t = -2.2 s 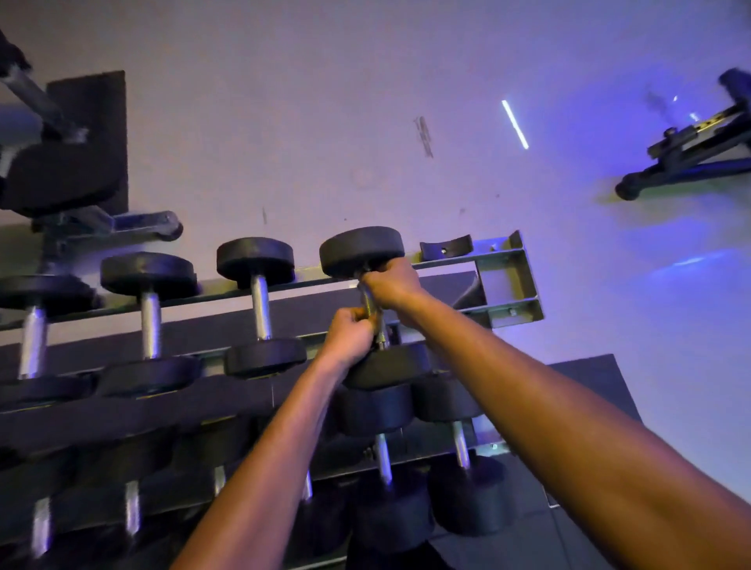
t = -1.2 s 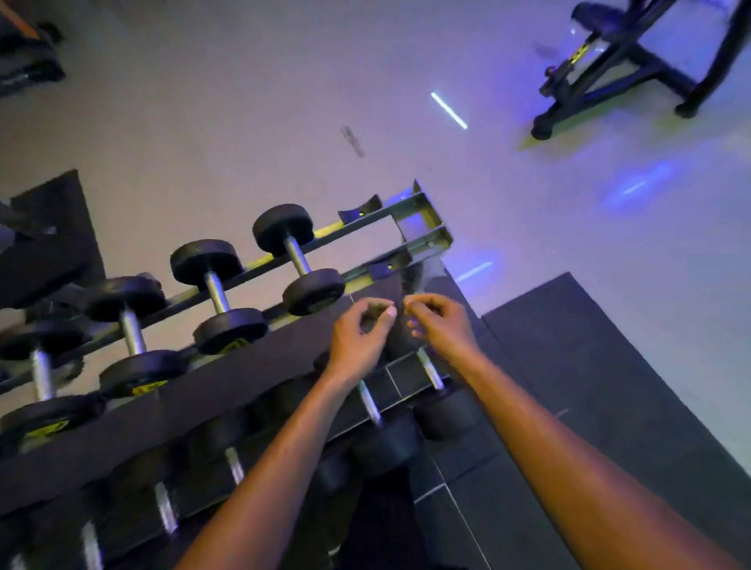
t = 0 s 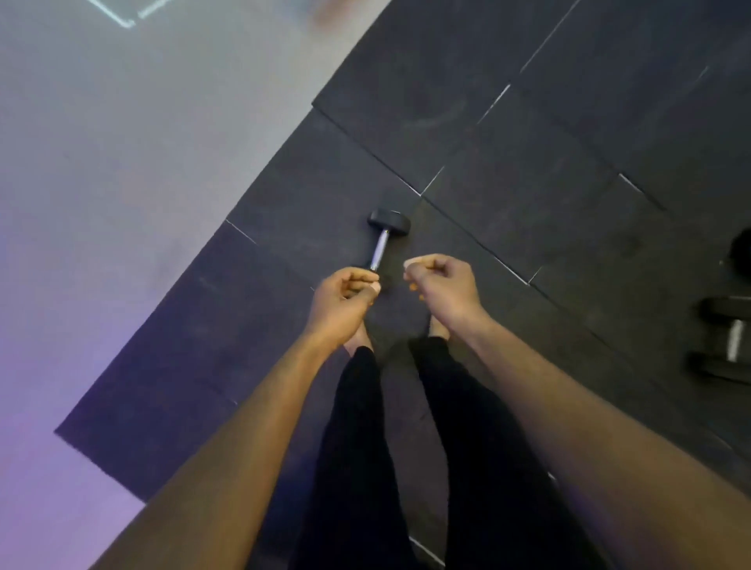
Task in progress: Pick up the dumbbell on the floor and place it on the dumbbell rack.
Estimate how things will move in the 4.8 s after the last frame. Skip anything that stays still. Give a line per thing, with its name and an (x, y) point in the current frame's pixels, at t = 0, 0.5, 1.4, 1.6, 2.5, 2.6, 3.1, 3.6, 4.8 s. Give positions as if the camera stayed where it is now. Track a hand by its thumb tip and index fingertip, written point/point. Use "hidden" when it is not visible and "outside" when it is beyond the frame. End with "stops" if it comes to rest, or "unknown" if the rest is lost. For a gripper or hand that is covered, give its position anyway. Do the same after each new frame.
black 7.5 dumbbell: (380, 249) (380, 249) (383, 250) (383, 250) (392, 237) (391, 234) (400, 180) outside outside
left hand: (375, 290)/(377, 283) (379, 253)/(371, 251) (383, 262)/(384, 265) (385, 263)/(387, 265) (389, 255)/(390, 245) (389, 252)/(388, 243) (408, 217)/(398, 176) (358, 562)/(346, 565) outside
right hand: (407, 269)/(403, 273) (387, 243)/(392, 254) (381, 236)/(379, 238) (380, 237)/(379, 237) (384, 234)/(387, 218) (383, 231)/(387, 211) (388, 171)/(386, 108) unknown

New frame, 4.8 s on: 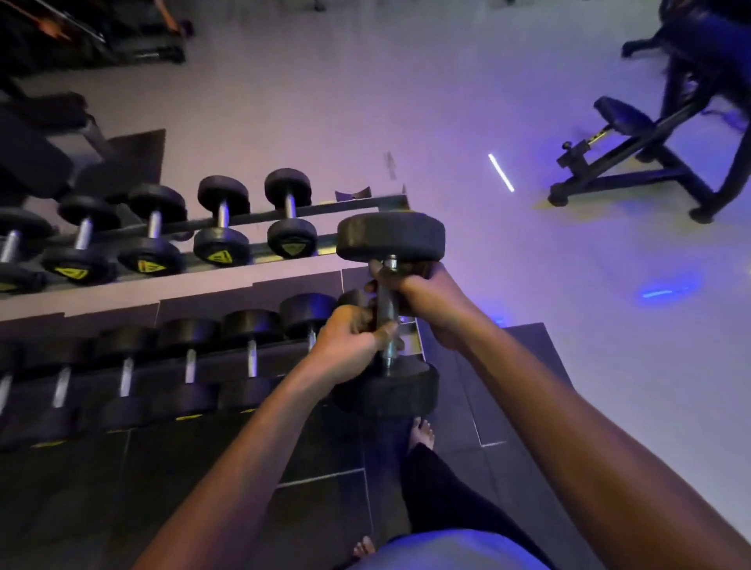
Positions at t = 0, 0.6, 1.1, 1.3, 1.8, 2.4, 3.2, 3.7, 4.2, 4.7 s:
black 7.5 dumbbell: (388, 315) (366, 202) (355, 200) (354, 207) (367, 209) stops
left hand: (394, 325)/(394, 340) (371, 201)/(371, 211) (354, 198)/(353, 205) (355, 204)/(356, 211) (342, 190)/(343, 189) (246, 337)/(245, 335) unknown
right hand: (375, 273)/(377, 270) (353, 176)/(357, 185) (349, 183)/(352, 188) (348, 191)/(352, 199) (352, 183)/(355, 188) (242, 300)/(248, 307) unknown

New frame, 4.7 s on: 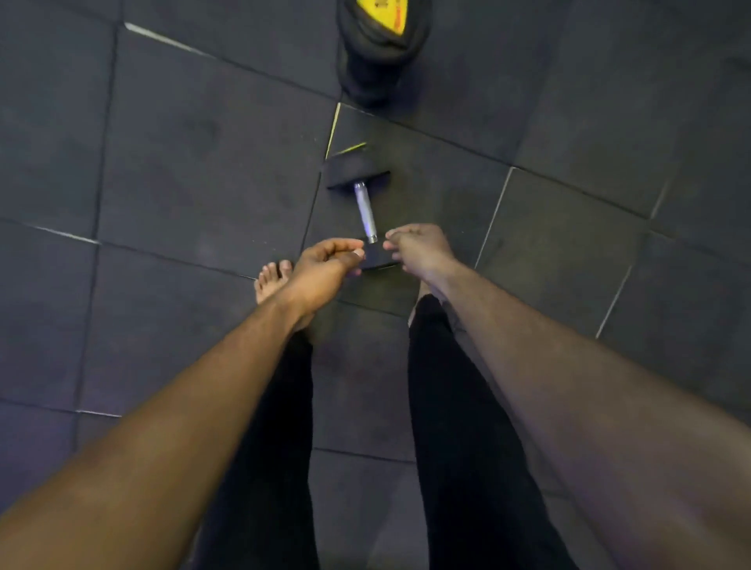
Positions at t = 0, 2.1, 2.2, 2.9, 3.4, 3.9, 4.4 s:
black 10 dumbbell: (365, 212) hidden (341, 198) hidden hidden outside outside

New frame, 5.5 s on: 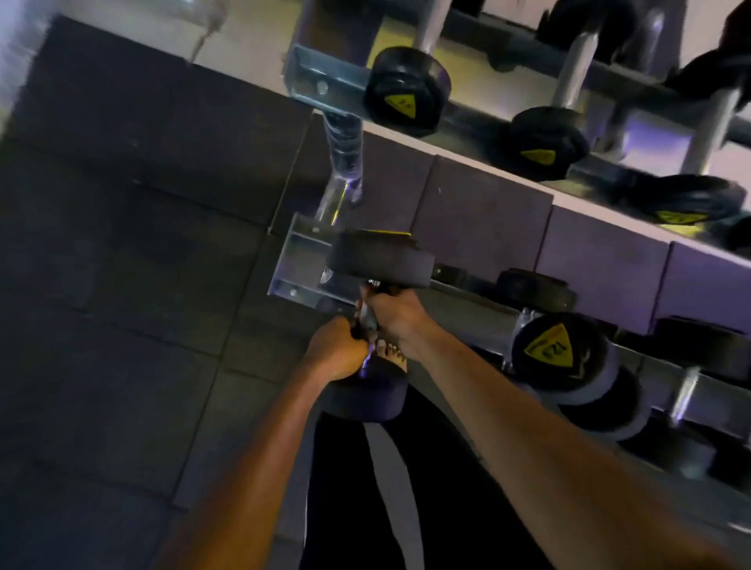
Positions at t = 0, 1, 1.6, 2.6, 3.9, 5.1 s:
black 10 dumbbell: (371, 323) (349, 267) stops
left hand: (374, 340)/(364, 340) (342, 301)/(352, 299) outside outside outside outside
right hand: (356, 283)/(360, 297) (376, 264)/(370, 269) outside outside outside outside

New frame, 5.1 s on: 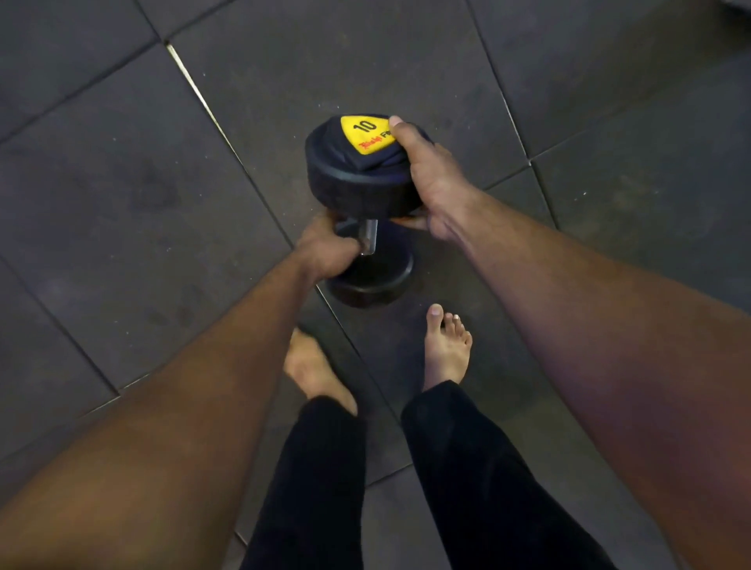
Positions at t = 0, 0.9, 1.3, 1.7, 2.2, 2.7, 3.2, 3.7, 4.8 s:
black 10 dumbbell: (368, 217) (371, 194) (349, 224) hidden hidden hidden hidden hidden outside
left hand: (370, 245)/(358, 225) (382, 233)/(380, 217) (369, 265)/(356, 246) (202, 390)/(163, 311) unknown
right hand: (388, 117)/(391, 143) (358, 176)/(356, 186) (345, 236)/(355, 214) (113, 400)/(147, 273) unknown

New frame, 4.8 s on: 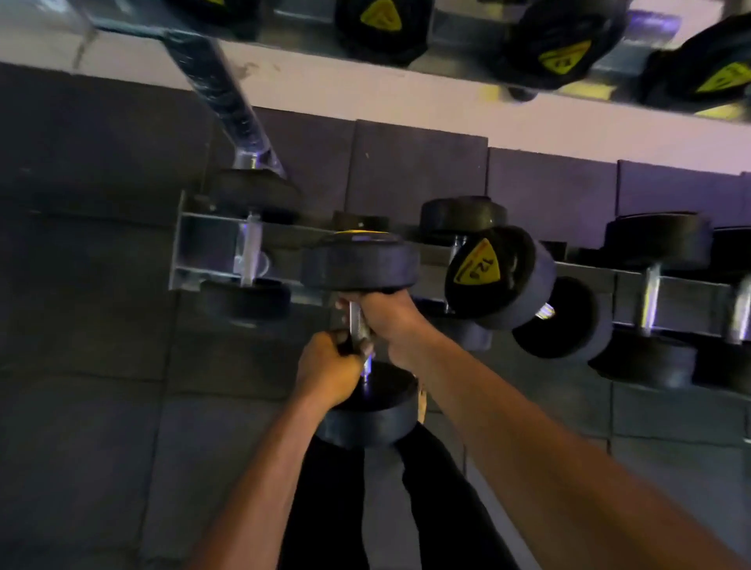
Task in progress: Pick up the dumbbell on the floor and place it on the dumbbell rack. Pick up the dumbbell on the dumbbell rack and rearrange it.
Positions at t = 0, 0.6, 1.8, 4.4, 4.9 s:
black 10 dumbbell: (361, 335) (356, 257) (363, 255) stops
black 12.5 dumbbell: (530, 299) (530, 299) (530, 299) hidden (578, 295)
left hand: (373, 345)/(368, 347) (357, 274)/(354, 279) (580, 352)/(578, 351) unknown
right hand: (353, 304)/(347, 297) (346, 224)/(356, 238) (616, 348)/(604, 358) unknown

